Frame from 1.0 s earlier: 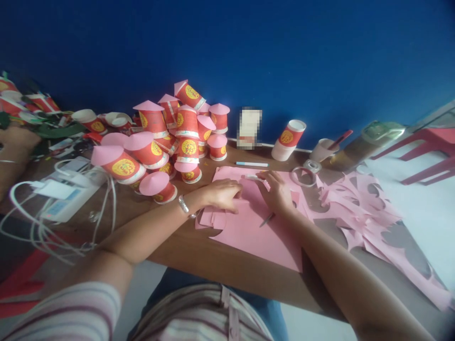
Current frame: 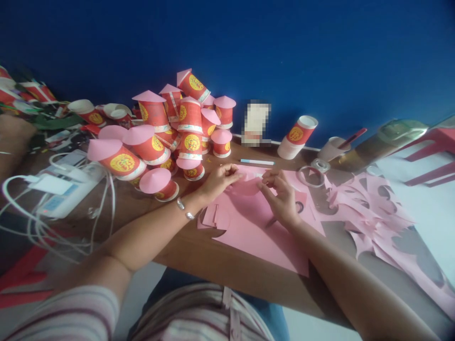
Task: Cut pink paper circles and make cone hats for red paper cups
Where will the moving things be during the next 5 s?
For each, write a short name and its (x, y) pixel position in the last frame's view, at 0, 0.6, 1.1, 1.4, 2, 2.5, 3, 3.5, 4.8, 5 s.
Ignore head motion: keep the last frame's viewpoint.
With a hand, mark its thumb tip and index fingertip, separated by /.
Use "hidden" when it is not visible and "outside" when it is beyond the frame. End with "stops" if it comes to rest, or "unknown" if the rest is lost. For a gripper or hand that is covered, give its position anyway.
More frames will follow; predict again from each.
pink paper cone hat: (247, 184) (245, 193) (245, 192) (245, 191) (244, 198) (247, 198) (248, 189) stops
left hand: (246, 174)/(239, 178) (250, 187)/(242, 188) (250, 186)/(242, 188) (250, 184)/(243, 188) (251, 186)/(245, 191) (252, 188)/(245, 193) (252, 180)/(249, 178) (249, 193)/(249, 180) (247, 193)/(248, 180) (248, 187)/(248, 179)
right hand: (259, 182)/(262, 186) (254, 185)/(259, 188) (254, 187)/(255, 177) (253, 188)/(256, 173) (248, 193)/(250, 174) (247, 191)/(248, 190) (254, 185)/(255, 189) stops

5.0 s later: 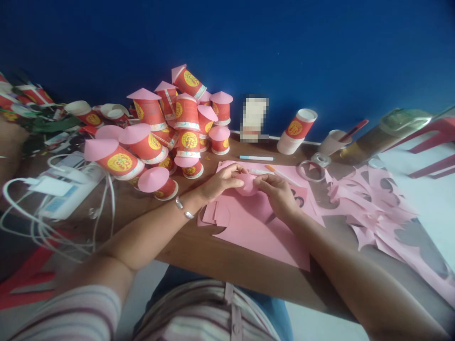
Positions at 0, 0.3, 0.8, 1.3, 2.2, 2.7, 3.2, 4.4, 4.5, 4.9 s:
left hand: (247, 183)/(247, 175) (248, 189)/(250, 177) (245, 184)/(248, 176) (247, 188)/(248, 177) (244, 193)/(250, 178) (245, 192)/(249, 177) (244, 176)/(243, 169) (246, 180)/(245, 172) (245, 179)/(244, 171) (244, 174)/(242, 167)
right hand: (253, 180)/(255, 186) (252, 182)/(254, 187) (253, 181)/(255, 187) (249, 184)/(254, 190) (248, 186)/(250, 191) (247, 187)/(250, 193) (254, 181)/(253, 188) (250, 187)/(246, 190) (251, 185)/(246, 189) (259, 176)/(254, 184)

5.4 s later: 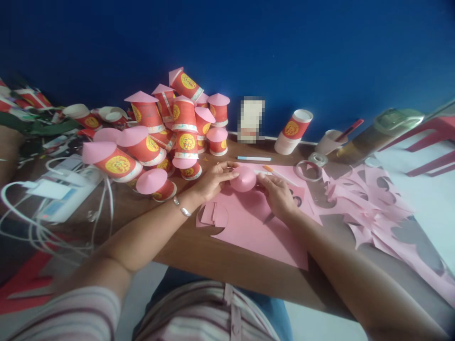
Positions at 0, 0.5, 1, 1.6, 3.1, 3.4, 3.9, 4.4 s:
pink paper cone hat: (244, 179) (247, 179) (246, 174) (246, 175) (215, 163) (211, 162) stops
left hand: (240, 173)/(239, 167) (240, 173)/(240, 168) (236, 167)/(238, 164) (238, 171)/(237, 167) (214, 169)/(210, 173) (215, 168)/(211, 169) (228, 199)/(234, 193) (243, 203)/(246, 181)
right hand: (259, 174)/(252, 184) (262, 170)/(257, 182) (254, 179)/(254, 187) (261, 171)/(259, 180) (263, 169)/(259, 174) (260, 172)/(257, 178) (248, 182)/(247, 187) (293, 127)/(296, 112)

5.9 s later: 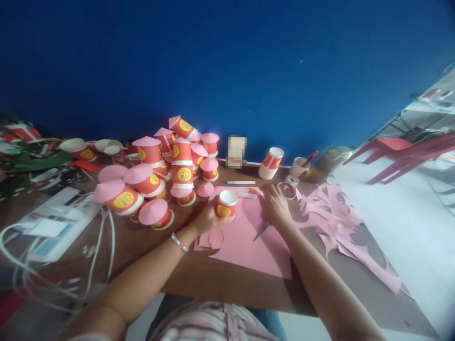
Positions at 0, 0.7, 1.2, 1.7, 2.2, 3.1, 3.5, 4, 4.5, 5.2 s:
red paper cup: hidden (228, 208) (222, 201) (223, 202) (224, 202) (228, 220) (228, 220) (228, 220) (227, 215) (235, 198)
white marker with orange end: (262, 195) (261, 195) (262, 195) (264, 193) (265, 193) (243, 206) (243, 205) (262, 187) (266, 189) (268, 186)
orange marker cap: (254, 190) (252, 191) (252, 191) (256, 188) (261, 185) (239, 196) (228, 202) (235, 196) (241, 198) (241, 198)
right hand: (260, 194)/(256, 191) (261, 197)/(259, 198) (262, 197)/(259, 198) (263, 194)/(261, 194) (263, 191)/(261, 194) (242, 208)/(238, 204) (245, 204)/(245, 203) (265, 190)/(267, 187) (274, 184)/(265, 185) (278, 178)/(274, 183)

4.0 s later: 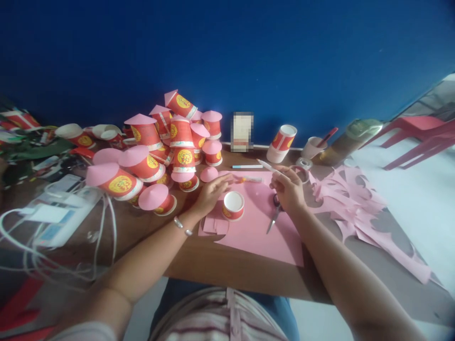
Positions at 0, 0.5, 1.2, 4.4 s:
red paper cup: (233, 206) (232, 200) (241, 182) (234, 181)
white marker with orange end: (271, 170) (276, 172) (277, 169) (264, 206)
left hand: (228, 182)/(233, 175) (239, 210)/(237, 190) (242, 175)/(247, 175) (235, 169)/(239, 172)
right hand: (275, 173)/(276, 170) (284, 166)/(274, 168) (289, 159)/(283, 166) (246, 198)/(248, 198)

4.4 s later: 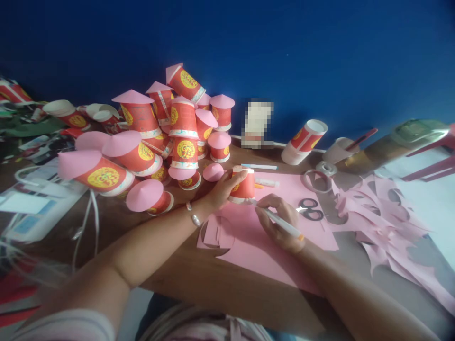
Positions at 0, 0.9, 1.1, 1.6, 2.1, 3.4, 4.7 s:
white marker with orange end: (280, 223) (279, 230) (275, 230) (273, 232) (274, 232) (277, 229) (277, 229)
right hand: (257, 209)/(259, 209) (255, 214)/(254, 211) (252, 215)/(251, 211) (251, 217)/(249, 213) (252, 217)/(250, 212) (254, 212)/(254, 210) (254, 212)/(253, 212)

